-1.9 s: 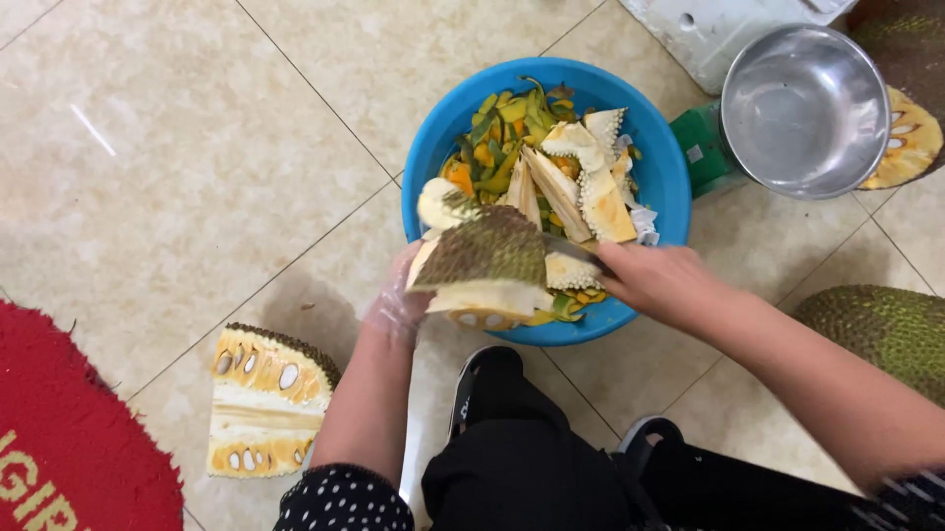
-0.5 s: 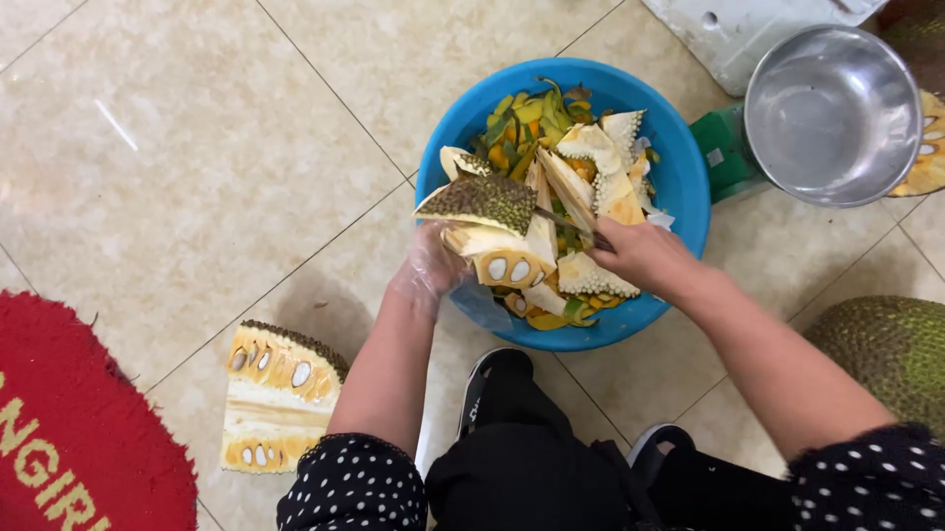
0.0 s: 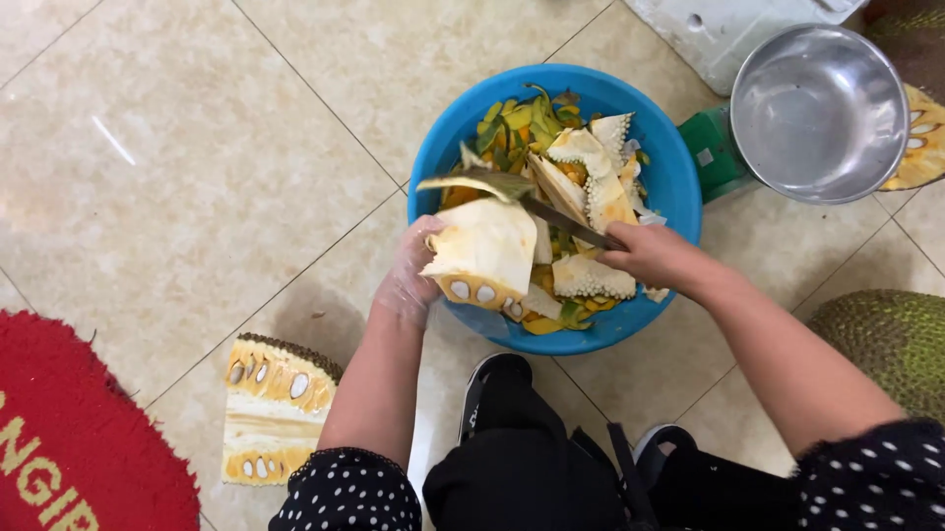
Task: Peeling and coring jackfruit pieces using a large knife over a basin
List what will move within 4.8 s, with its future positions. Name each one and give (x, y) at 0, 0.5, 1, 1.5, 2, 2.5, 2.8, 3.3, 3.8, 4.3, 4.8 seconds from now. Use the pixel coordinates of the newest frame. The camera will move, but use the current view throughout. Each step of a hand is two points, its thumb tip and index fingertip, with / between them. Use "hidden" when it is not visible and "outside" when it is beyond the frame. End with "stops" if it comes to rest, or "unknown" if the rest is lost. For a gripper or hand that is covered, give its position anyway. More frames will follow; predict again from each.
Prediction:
large knife with wooden handle: (573, 227) (597, 224) (608, 235) (616, 204) (599, 254) (680, 246) (680, 294) (650, 277) (683, 221) (651, 207) (520, 239)
pale jackfruit chunk: (484, 257) (452, 282) (431, 302) (437, 295) (447, 277) (509, 249) (454, 248) (451, 244) (507, 239) (555, 236) (459, 249)
large slab of jackfruit rind: (480, 183) (511, 157) (484, 142) (513, 143) (509, 159) stops
left hand: (453, 221)/(478, 213) (424, 263)/(462, 241) (398, 282)/(448, 246) (402, 286)/(433, 254) (411, 271)/(435, 238) (461, 225)/(489, 200) (409, 244)/(434, 213) (406, 243)/(429, 212) (459, 227)/(484, 200) (509, 225)/(524, 218) (390, 234)/(446, 195)
right hand: (603, 255)/(620, 261) (605, 244)/(628, 261) (632, 248)/(646, 270) (620, 226)/(643, 229) (598, 288)/(618, 290) (685, 306)/(702, 309) (690, 340)/(706, 345) (678, 333)/(696, 334) (672, 301)/(688, 293) (611, 283)/(617, 254) (537, 332)/(543, 312)

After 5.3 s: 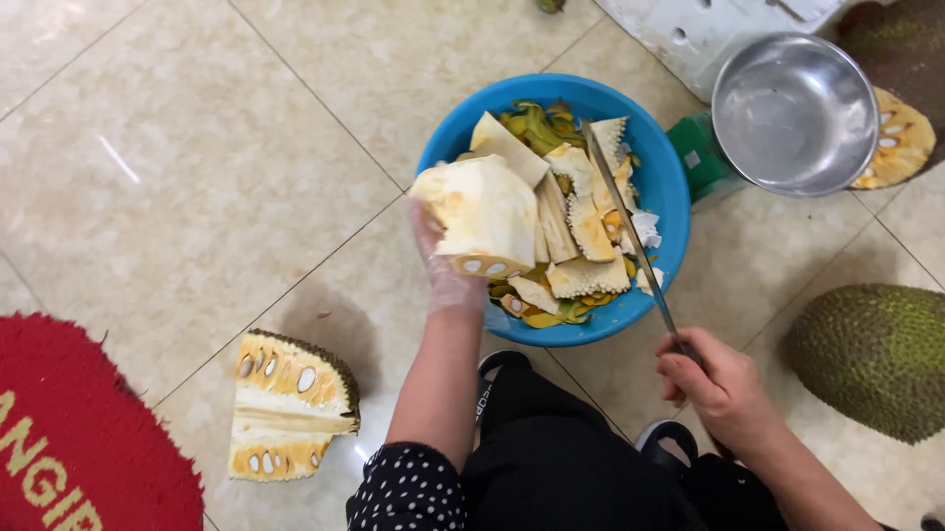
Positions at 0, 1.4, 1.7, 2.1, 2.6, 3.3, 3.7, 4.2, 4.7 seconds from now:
large knife with wooden handle: (650, 273) (650, 327) (562, 268) (561, 244) (623, 295) (660, 323) (671, 330) (663, 322) (653, 296)
pale jackfruit chunk: (480, 215) (495, 160) (535, 143) (562, 128) (578, 174) (550, 218) (534, 227) (522, 244) (527, 250)
left hand: (412, 201)/(451, 168) (430, 163)/(470, 113) (433, 157)/(468, 102) (447, 154)/(468, 92) (446, 161)/(489, 118) (474, 180)/(519, 161) (466, 194)/(509, 176) (465, 202)/(504, 186) (471, 196)/(506, 181)
right hand: (667, 356)/(662, 360) (684, 393)/(730, 373) (603, 338)/(663, 316) (603, 315)/(672, 292) (677, 372)/(716, 343) (681, 374)/(728, 359) (690, 380)/(737, 363) (680, 358)/(726, 357) (664, 333)/(708, 332)

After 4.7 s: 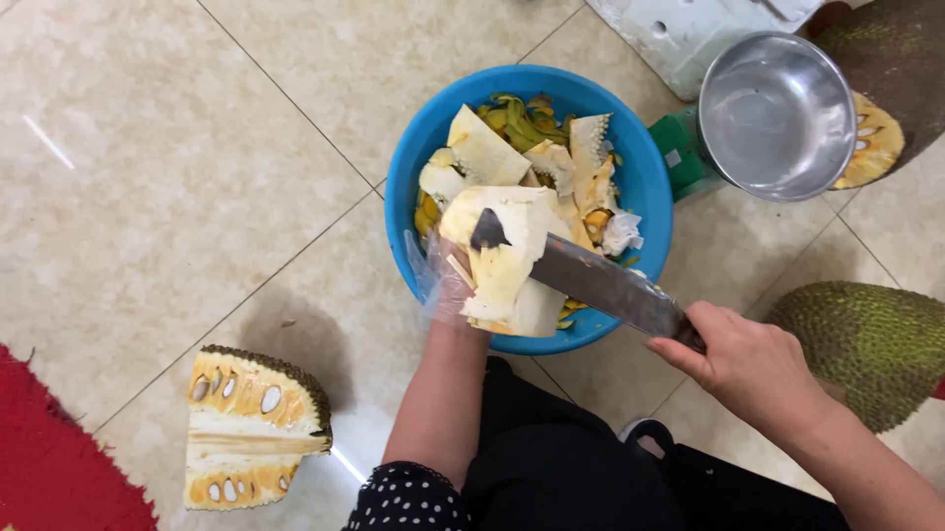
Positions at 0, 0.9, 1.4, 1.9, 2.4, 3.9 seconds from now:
large knife with wooden handle: (638, 302) (616, 276) (627, 281) (626, 277) (565, 224) (603, 314)
pale jackfruit chunk: (509, 257) (497, 225) (524, 237) (524, 239) (540, 245) (482, 202)
left hand: (451, 200)/(486, 182) (477, 218)/(487, 183) (497, 238)/(496, 198) (511, 249)/(496, 203) (543, 255)/(501, 199) (464, 192)/(465, 176)
right hand: (650, 342)/(692, 339) (635, 318)/(675, 318) (637, 316)/(688, 322) (641, 311)/(691, 318) (569, 265)/(616, 278) (627, 352)/(666, 359)

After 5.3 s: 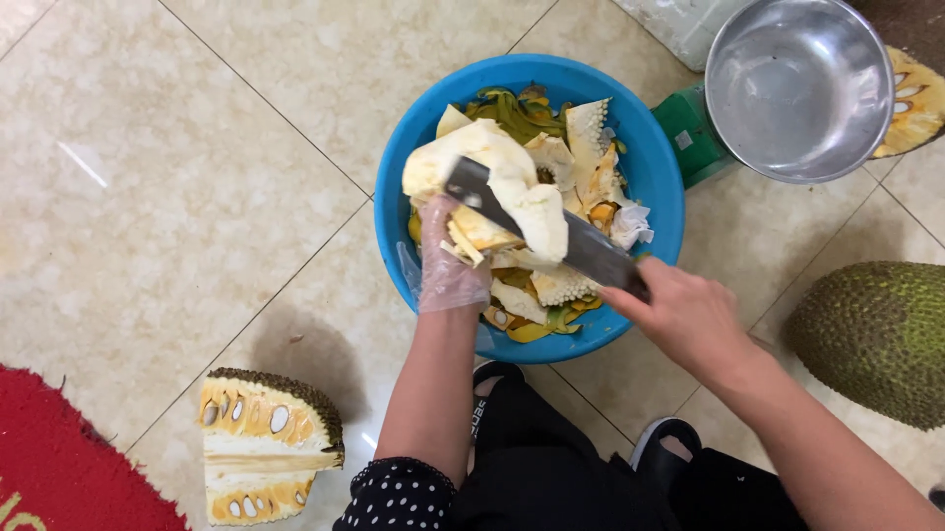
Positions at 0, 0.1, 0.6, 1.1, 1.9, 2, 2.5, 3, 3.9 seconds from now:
large knife with wooden handle: (598, 257) (601, 247) (619, 252) (609, 308) (610, 251) (621, 262) (666, 248) (658, 289) (635, 282)
pale jackfruit chunk: (472, 177) (481, 185) (470, 204) (474, 204) (502, 224) (494, 225) (509, 260) (506, 288) (506, 298)
left hand: (456, 187)/(446, 166) (476, 196)/(463, 174) (445, 203)/(450, 185) (447, 208)/(458, 183) (484, 225)/(473, 184) (474, 229)/(465, 184) (476, 262)/(486, 201) (474, 289)/(500, 235) (474, 305)/(510, 258)
right hand: (599, 288)/(650, 298) (599, 272)/(641, 292) (639, 286)/(655, 324) (637, 353)/(683, 342) (631, 286)/(678, 296) (651, 303)/(698, 309) (711, 295)/(735, 315) (709, 328)/(755, 307) (669, 318)/(707, 291)

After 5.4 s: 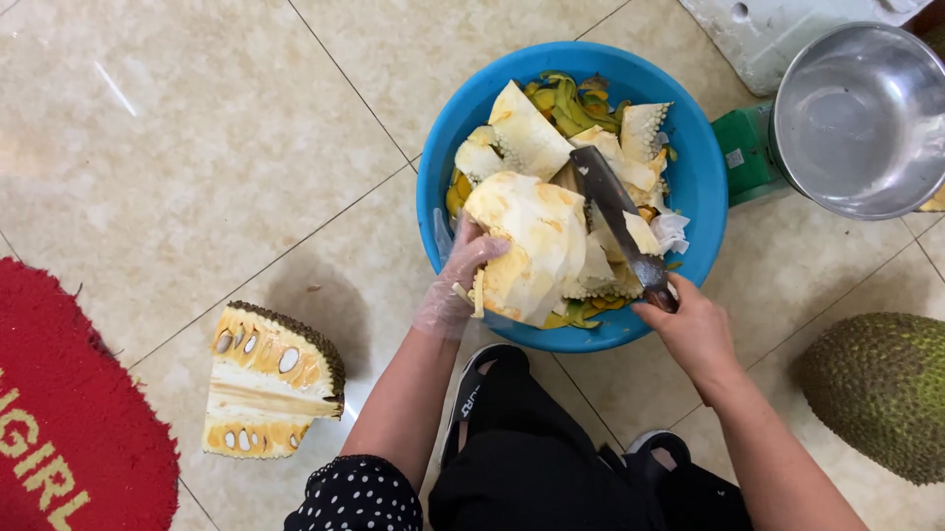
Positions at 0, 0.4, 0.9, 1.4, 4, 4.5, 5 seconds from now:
large knife with wooden handle: (632, 239) (703, 367) (703, 367) (703, 367) (703, 367) (648, 293) (661, 342)
pale jackfruit chunk: (524, 245) (546, 235) (620, 205) (666, 206) hidden hidden hidden
left hand: (509, 246)/(500, 185) (532, 224)/(515, 190) (552, 202)/(548, 153) (500, 191)/(561, 209) (355, 258)/(362, 257) (303, 476)/(279, 461) (318, 457)/(307, 436)
right hand: (633, 308)/(666, 277) (584, 321)/(591, 259) (630, 282)/(677, 252) (722, 275)/(716, 209) unknown

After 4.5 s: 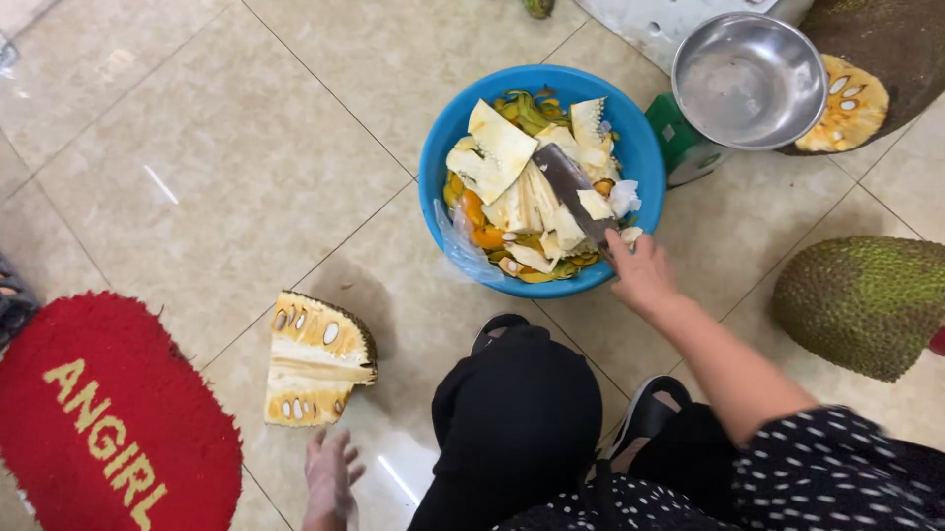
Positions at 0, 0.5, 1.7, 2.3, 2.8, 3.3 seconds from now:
large knife with wooden handle: (595, 223) (614, 261) (632, 293) (328, 284) (401, 176) (610, 116)
jackfruit wedge with core and seeds: (317, 358) (317, 358) (323, 355) (322, 368) (342, 268) (532, 172)
left hand: (344, 432)/(322, 427) (354, 417)/(344, 407) (239, 446)/(279, 425) (257, 414)/(260, 408) (208, 284)/(253, 280) (464, 131)/(472, 141)
right hand: (618, 282)/(613, 232) (631, 278)/(638, 280) (652, 356)/(660, 355) (357, 330)/(351, 322) (425, 267)/(414, 245) (593, 192)/(602, 177)

